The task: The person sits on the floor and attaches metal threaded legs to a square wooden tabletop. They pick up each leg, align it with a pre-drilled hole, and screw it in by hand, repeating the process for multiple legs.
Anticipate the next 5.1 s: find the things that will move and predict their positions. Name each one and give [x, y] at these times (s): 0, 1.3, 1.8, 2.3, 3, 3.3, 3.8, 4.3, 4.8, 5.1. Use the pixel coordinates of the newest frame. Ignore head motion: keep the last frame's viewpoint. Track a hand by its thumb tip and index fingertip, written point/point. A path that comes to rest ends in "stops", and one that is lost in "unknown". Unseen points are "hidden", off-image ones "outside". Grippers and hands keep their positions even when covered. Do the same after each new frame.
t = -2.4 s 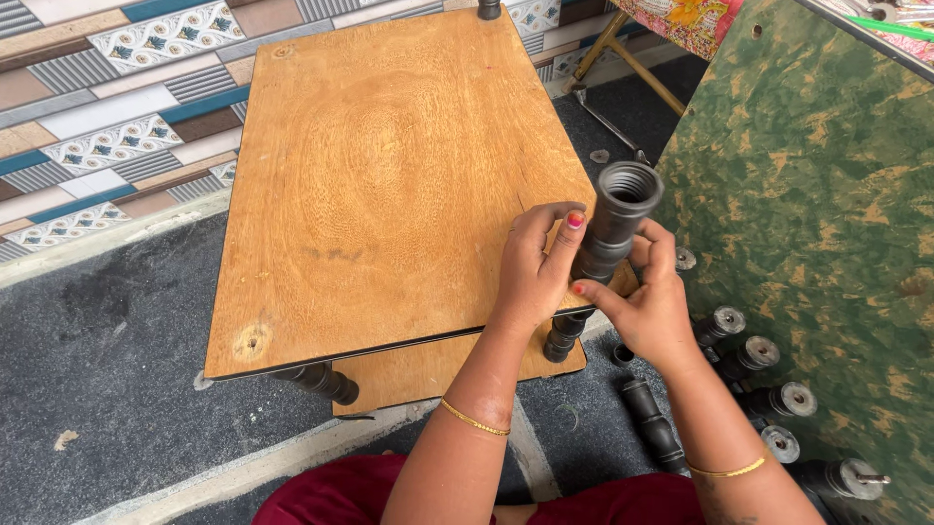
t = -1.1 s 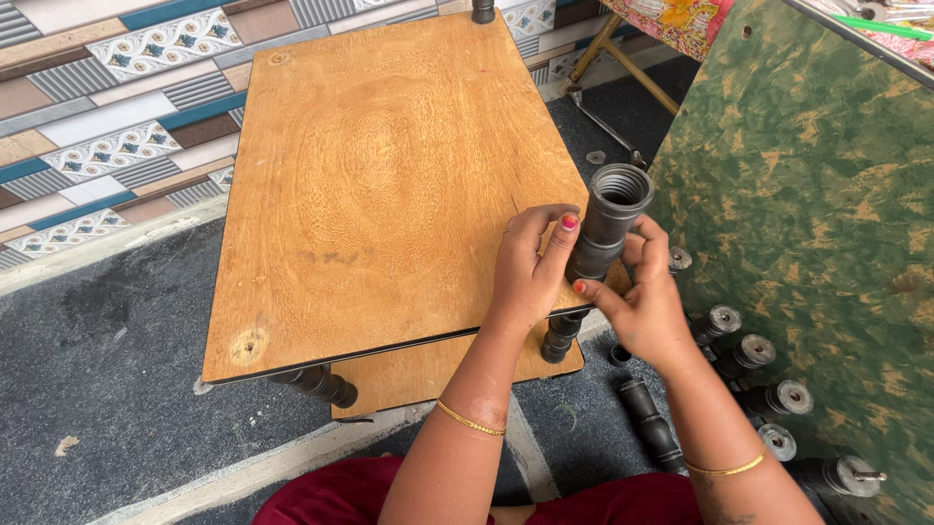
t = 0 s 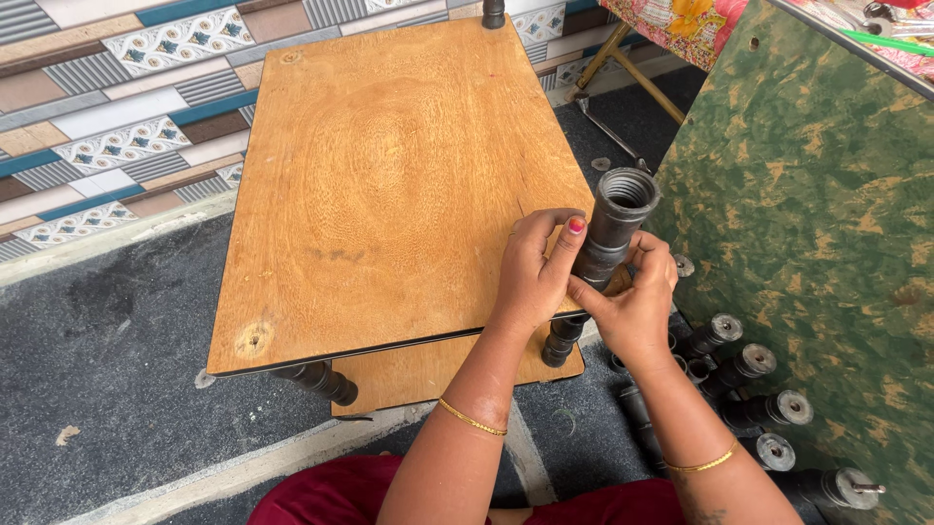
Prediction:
two-tier wooden table: [403, 187] [403, 187] [403, 187] [403, 187] [403, 187] [404, 184] [371, 183] [371, 195] [352, 195] [350, 200]
black threaded table leg: [611, 229] [615, 229] [608, 229] [618, 223] [616, 235] [616, 235] [611, 239] [628, 234] [620, 172] [592, 130]
left hand: [582, 221]/[581, 221] [585, 221]/[584, 220] [578, 222]/[579, 223] [580, 222]/[583, 218] [570, 270]/[556, 257] [236, 342]/[210, 329] [217, 343]/[233, 322] [276, 348]/[282, 327] [326, 375]/[320, 353] [375, 390]/[365, 367]
right hand: [568, 282]/[629, 235] [577, 288]/[618, 227] [573, 287]/[621, 227] [573, 284]/[618, 251] [594, 312]/[627, 288] [617, 315]/[663, 295] [503, 334]/[563, 314] [515, 303]/[574, 299] [535, 255]/[570, 253] [542, 218]/[562, 211]

